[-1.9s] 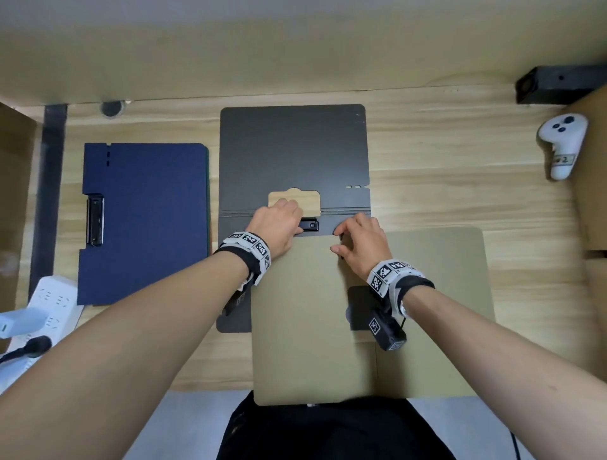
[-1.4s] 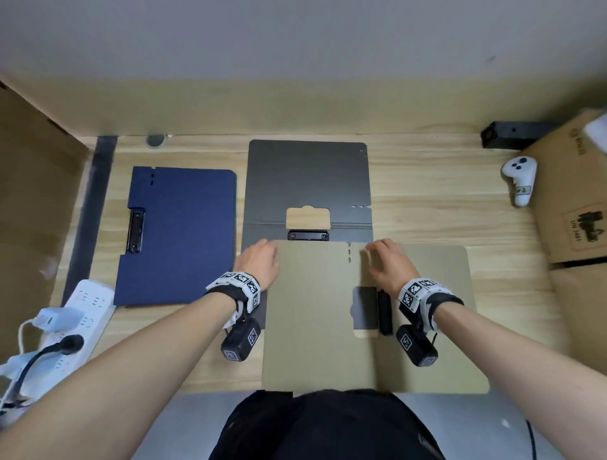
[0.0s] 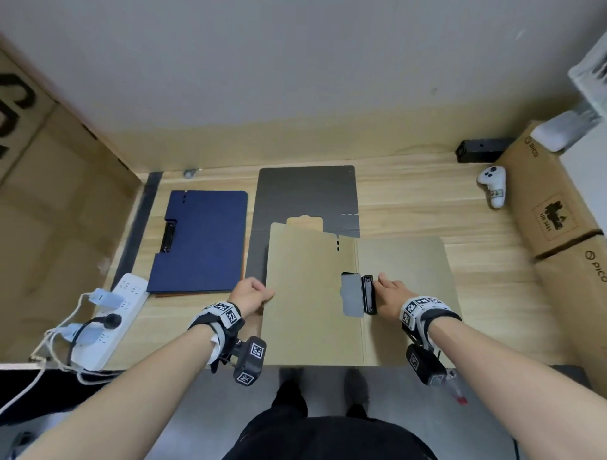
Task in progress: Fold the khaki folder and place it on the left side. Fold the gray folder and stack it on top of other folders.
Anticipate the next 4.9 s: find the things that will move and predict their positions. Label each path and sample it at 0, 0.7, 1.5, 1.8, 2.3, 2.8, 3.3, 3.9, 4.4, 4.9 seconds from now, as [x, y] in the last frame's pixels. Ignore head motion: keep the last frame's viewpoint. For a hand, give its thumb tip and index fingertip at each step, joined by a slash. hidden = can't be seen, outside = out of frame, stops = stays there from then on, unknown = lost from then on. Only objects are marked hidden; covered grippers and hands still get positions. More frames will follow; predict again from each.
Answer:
khaki folder: [358, 300] [405, 292] [408, 299] [405, 300] [371, 281] [289, 257] [216, 234] [204, 235] [197, 235] [197, 235]
gray folder: [305, 213] [305, 213] [305, 213] [305, 213] [305, 213] [305, 213] [305, 213] [300, 239] [334, 274] [350, 270]
left hand: [273, 292]/[264, 295] [392, 254]/[394, 262] [378, 305]/[370, 308] [381, 294]/[367, 301] [339, 293]/[338, 280] [249, 271]/[251, 259] [170, 243]/[166, 230] [178, 238]/[171, 220] [252, 261]/[262, 251] [287, 270]/[291, 272]
right hand: [382, 309]/[373, 282] [425, 260]/[417, 268] [450, 314]/[451, 306] [441, 309]/[456, 301] [396, 290]/[413, 286] [314, 269]/[323, 265] [238, 246]/[248, 234] [276, 241]/[277, 230] [328, 283]/[331, 270] [361, 277]/[346, 269]

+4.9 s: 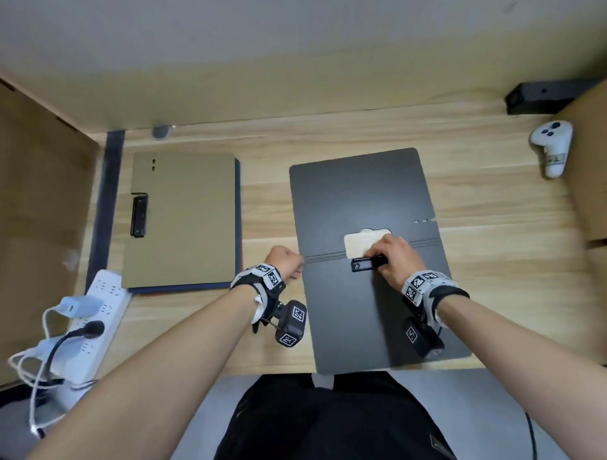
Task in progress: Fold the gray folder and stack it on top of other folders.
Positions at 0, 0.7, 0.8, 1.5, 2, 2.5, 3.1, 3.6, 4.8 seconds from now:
gray folder: [372, 260] [392, 258] [391, 258] [348, 233] [342, 218] [375, 220] [373, 228] [284, 204] [261, 218]
stack of folders with navy blue cover: [237, 223] [237, 223] [237, 223] [237, 223] [237, 223] [237, 223] [237, 223] [237, 223] [260, 289]
left hand: [297, 263]/[302, 266] [295, 266]/[285, 259] [296, 267]/[282, 258] [251, 267]/[240, 256] [287, 205]/[276, 203] [339, 215]/[346, 210] [337, 257]/[332, 257] [234, 240]/[221, 231] [218, 256]/[185, 238]
right hand: [386, 269]/[367, 258] [409, 261]/[418, 248] [403, 270]/[415, 257] [353, 247]/[361, 221] [341, 201]/[336, 201] [412, 209]/[412, 199] [417, 244]/[428, 239] [309, 228]/[317, 222] [283, 241]/[293, 235]

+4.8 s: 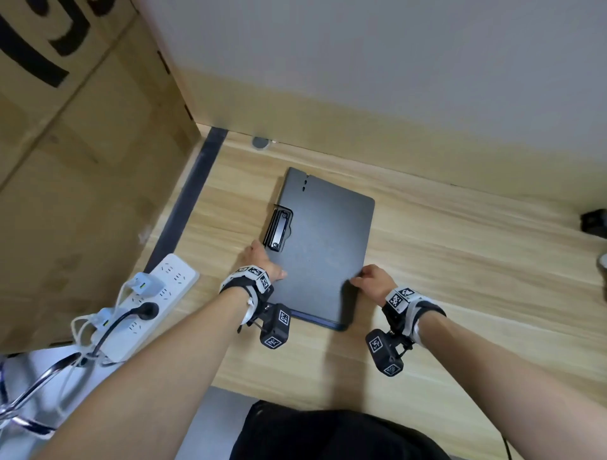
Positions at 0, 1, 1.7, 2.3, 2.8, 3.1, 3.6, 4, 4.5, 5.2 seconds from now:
khaki folder: hidden hidden hidden hidden [420, 211] [427, 203] [415, 188] [416, 184] [405, 189] [398, 197]
gray folder: [320, 247] [387, 288] [390, 291] [429, 229] [432, 255] [435, 254] [431, 235] [427, 233] [415, 231] [413, 236]
stack of folders with navy blue cover: [316, 321] [387, 364] [387, 374] [422, 291] [457, 207] [465, 198] [457, 182] [453, 180] [436, 180] [433, 189]
left hand: [285, 275]/[254, 247] [367, 306]/[333, 288] [358, 309]/[342, 294] [400, 238]/[377, 220] [396, 256]/[380, 227] [408, 243]/[392, 210] [402, 223]/[382, 187] [403, 220]/[368, 177] [366, 233]/[359, 190] [369, 245]/[356, 215]
right hand: [349, 280]/[357, 277] [419, 315]/[426, 316] [422, 317]/[420, 301] [469, 265]/[478, 244] [478, 261]/[483, 250] [475, 260]/[482, 243] [475, 231]/[491, 212] [471, 227]/[484, 220] [442, 236]/[457, 226] [443, 245]/[455, 249]

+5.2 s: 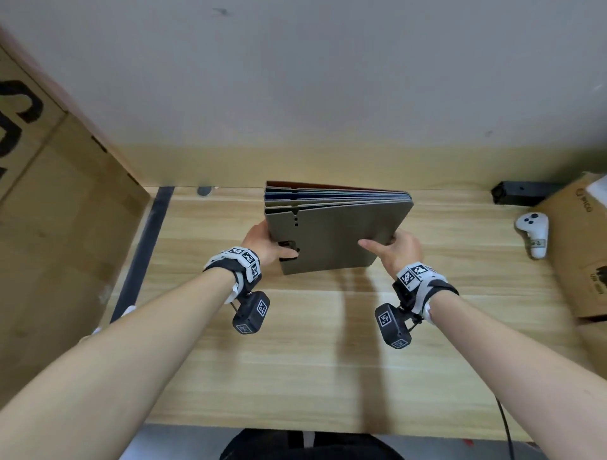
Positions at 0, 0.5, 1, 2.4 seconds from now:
khaki folder: [318, 208] [316, 175] hidden hidden
gray folder: [335, 237] [326, 224] [245, 235] [198, 231]
stack of folders with navy blue cover: [335, 194] [330, 167] hidden hidden
left hand: [298, 253]/[285, 231] [287, 243]/[278, 220] [211, 237]/[209, 238] [160, 230]/[153, 226]
right hand: [360, 239]/[374, 240] [347, 226]/[365, 225] [268, 236]/[286, 237] [219, 238]/[239, 230]

